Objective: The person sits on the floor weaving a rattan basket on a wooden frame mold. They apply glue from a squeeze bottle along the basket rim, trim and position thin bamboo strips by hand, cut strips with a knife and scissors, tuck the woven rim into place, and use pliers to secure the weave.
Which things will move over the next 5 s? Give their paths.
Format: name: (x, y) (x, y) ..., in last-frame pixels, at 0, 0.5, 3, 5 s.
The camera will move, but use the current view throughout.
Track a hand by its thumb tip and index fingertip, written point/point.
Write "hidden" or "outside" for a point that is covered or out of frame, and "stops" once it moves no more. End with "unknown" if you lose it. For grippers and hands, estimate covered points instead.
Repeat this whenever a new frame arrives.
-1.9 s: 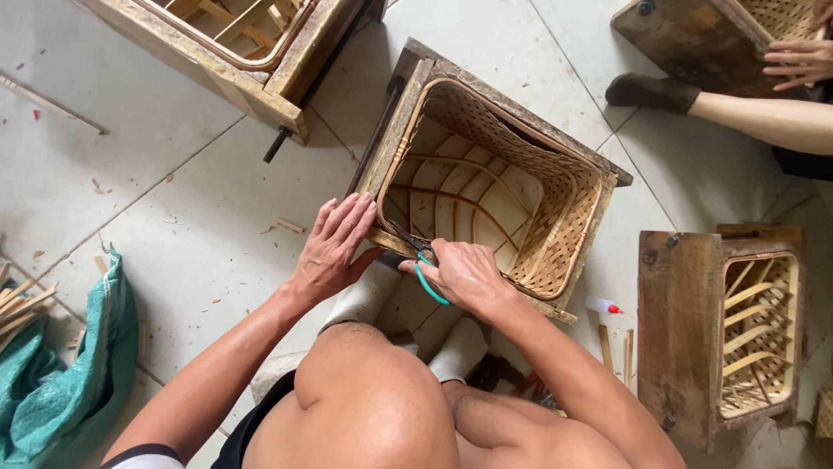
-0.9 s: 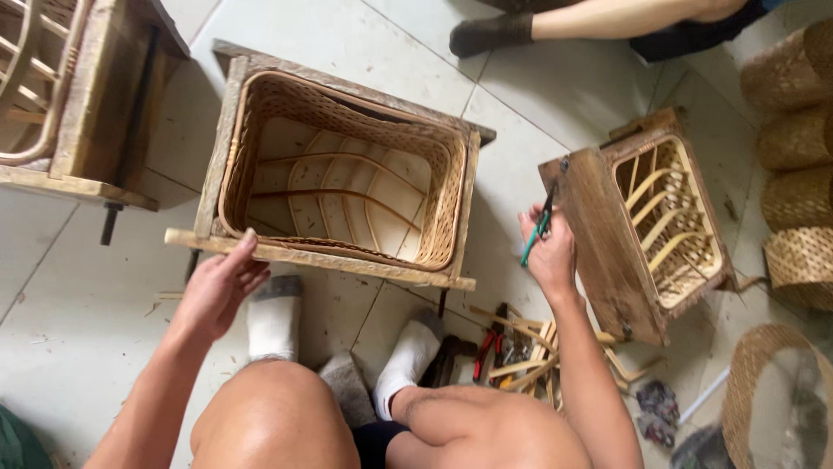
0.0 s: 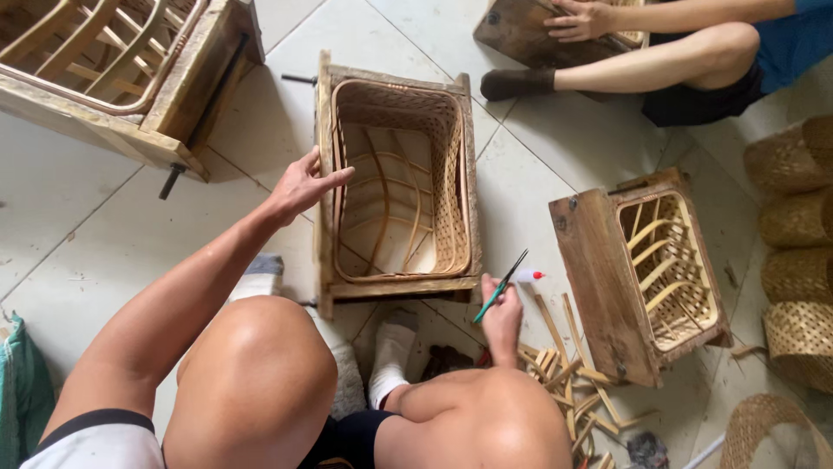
woven basket in wooden frame mold: (397, 185) (397, 193) (383, 197) (383, 197)
left hand: (349, 177)/(332, 159) (346, 237)/(311, 189) outside (117, 98)/(106, 64)
right hand: (486, 280)/(491, 287) (460, 397)/(454, 404) (507, 264)/(508, 258) (691, 210)/(633, 196)

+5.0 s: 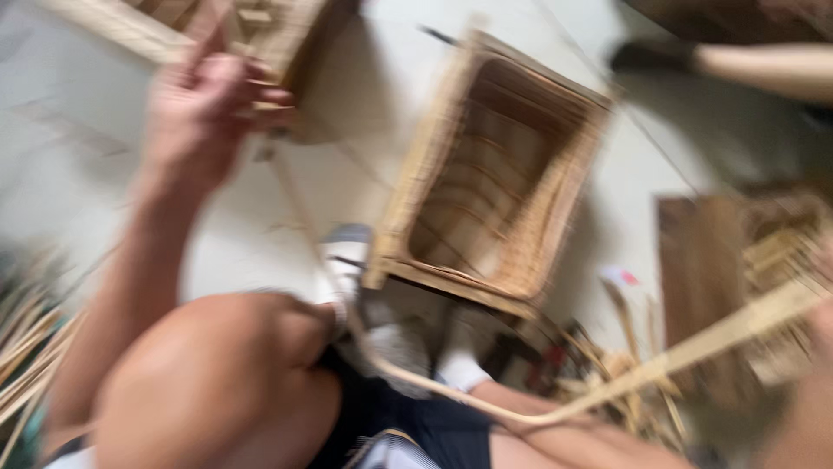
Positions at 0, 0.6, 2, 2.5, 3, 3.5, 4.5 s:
long thin rattan rim strip: (456, 396) (459, 463) (461, 290) (521, 309) (459, 296) (462, 291) (445, 301)
left hand: (234, 62)/(222, 20) (375, 164)/(400, 118) (473, 216)/(483, 210) (504, 322)/(499, 321) (496, 235)/(504, 236) unknown
right hand: outside/(814, 216) (704, 251)/(706, 213) (547, 191)/(578, 166) (551, 188)/(581, 162) (546, 191)/(573, 164) (538, 192)/(580, 160) (550, 153)/(571, 164)

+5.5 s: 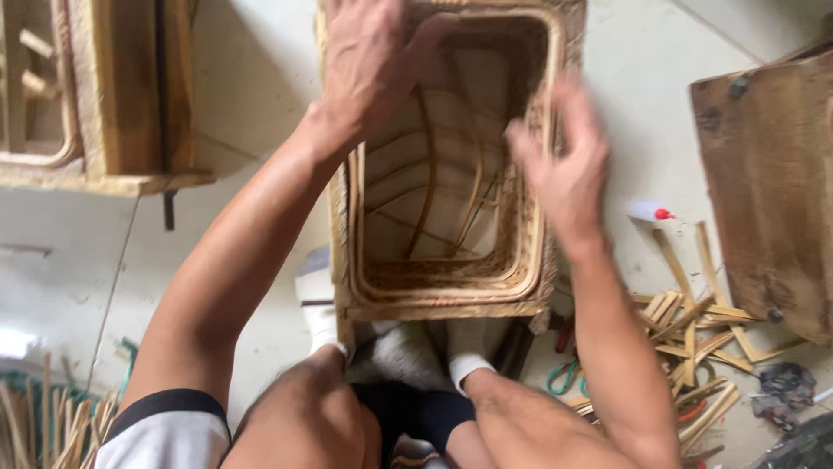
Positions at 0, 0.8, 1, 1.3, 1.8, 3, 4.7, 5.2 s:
long thin rattan rim strip: (442, 293) (482, 290) (496, 286) (443, 292) (447, 288) (449, 287) (440, 297) (446, 291)
left hand: (421, 47)/outside (349, 85)/(351, 6) (350, 87)/(348, 4) (352, 95)/(349, 9) (357, 90)/(339, 11) (357, 32)/(329, 14) (330, 47)/(309, 37) (334, 43)/outside
right hand: (496, 142)/(524, 113) (376, 297)/(379, 286) (386, 310)/(388, 254) (458, 38)/outside (437, 9)/(453, 7) (417, 7)/(430, 3) (556, 318)/(565, 307) (536, 71)/(558, 21)

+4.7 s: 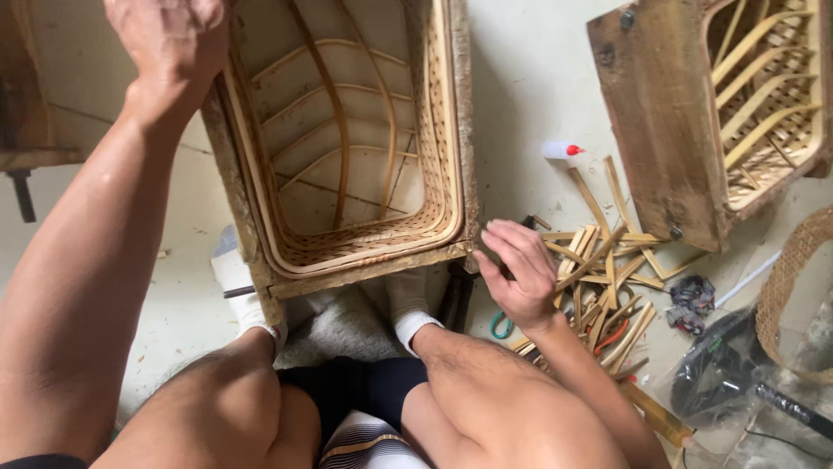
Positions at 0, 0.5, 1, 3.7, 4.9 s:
right hand: (482, 253)/(488, 241) (428, 2)/outside outside (520, 285)/(552, 263) (554, 252)/(561, 222)

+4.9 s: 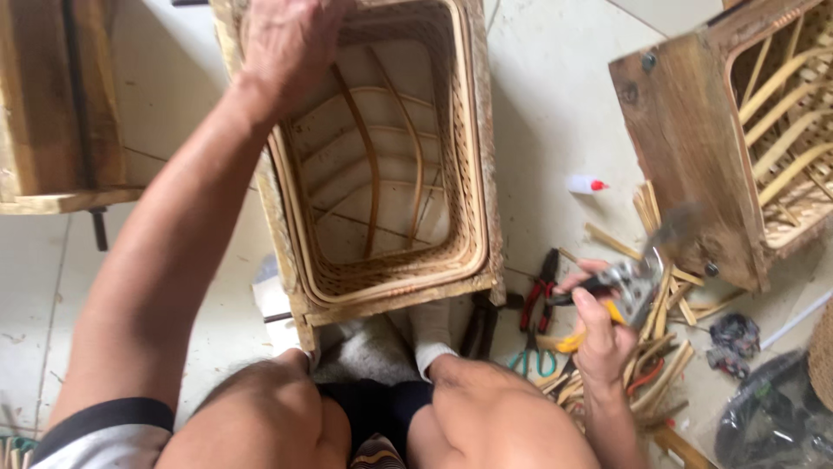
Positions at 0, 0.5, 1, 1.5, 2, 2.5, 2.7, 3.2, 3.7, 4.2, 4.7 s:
yellow and black pruning shears: (627, 284) (424, 124) (399, 100) (395, 81) (397, 74) (545, 94) (524, 121) (519, 114) stops
left hand: (322, 7)/(332, 16) (334, 13)/(348, 2) (324, 22)/(353, 1) (324, 24)/outside (346, 2)/outside (339, 4)/outside (351, 10)/outside (371, 19)/(361, 2) (372, 44)/(366, 20) (369, 41)/(367, 32) (377, 50)/(372, 43)
right hand: (577, 293)/(585, 262) (404, 151)/(402, 125) (383, 125)/(386, 133) (381, 110)/(387, 112) (385, 102)/(394, 109) (531, 109)/(549, 98) (523, 126)/(544, 124) (400, 1)/(383, 31) (386, 14)/(390, 25) (389, 18)/(389, 28) (414, 30)/(426, 13)

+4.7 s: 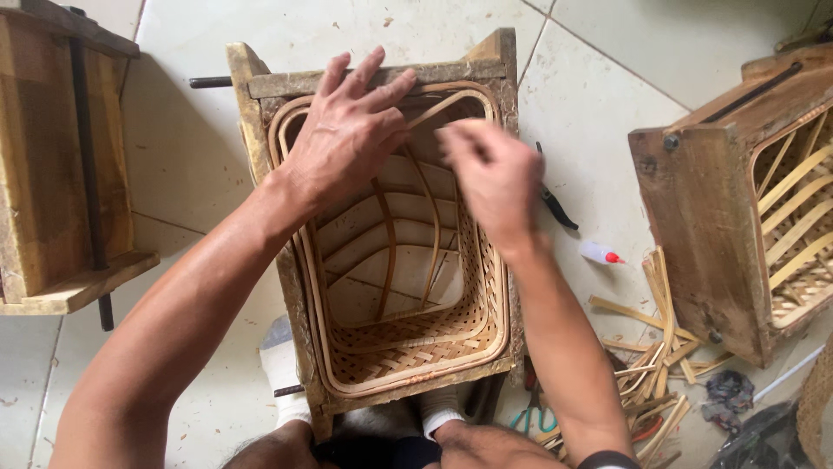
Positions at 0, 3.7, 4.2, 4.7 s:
dark hammer: (487, 397) (526, 386) (570, 317) (531, 118)
right hand: (448, 128)/(461, 109) (534, 408)/(531, 387) (569, 333)/(566, 331) (533, 147)/(520, 148)

